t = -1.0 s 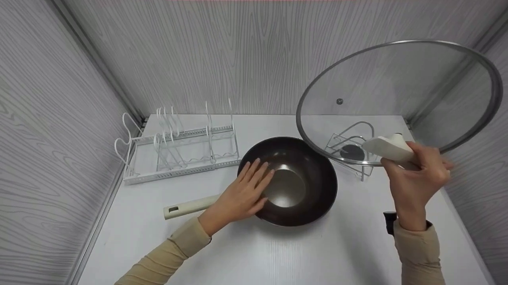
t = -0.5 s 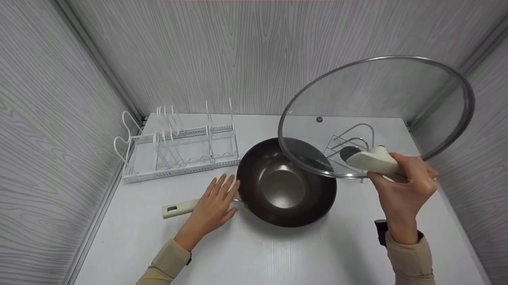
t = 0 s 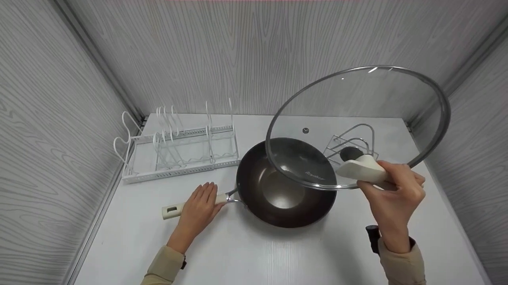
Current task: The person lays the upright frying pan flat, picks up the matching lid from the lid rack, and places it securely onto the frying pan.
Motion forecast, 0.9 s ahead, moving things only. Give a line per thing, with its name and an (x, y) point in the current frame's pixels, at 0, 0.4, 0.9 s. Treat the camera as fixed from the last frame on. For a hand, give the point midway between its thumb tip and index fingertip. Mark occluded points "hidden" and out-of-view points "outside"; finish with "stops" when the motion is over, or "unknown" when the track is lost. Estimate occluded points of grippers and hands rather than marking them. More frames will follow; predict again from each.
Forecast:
glass lid with cream handle: (357, 127) (343, 133) (325, 143)
right hand: (368, 166) (359, 169) (345, 171)

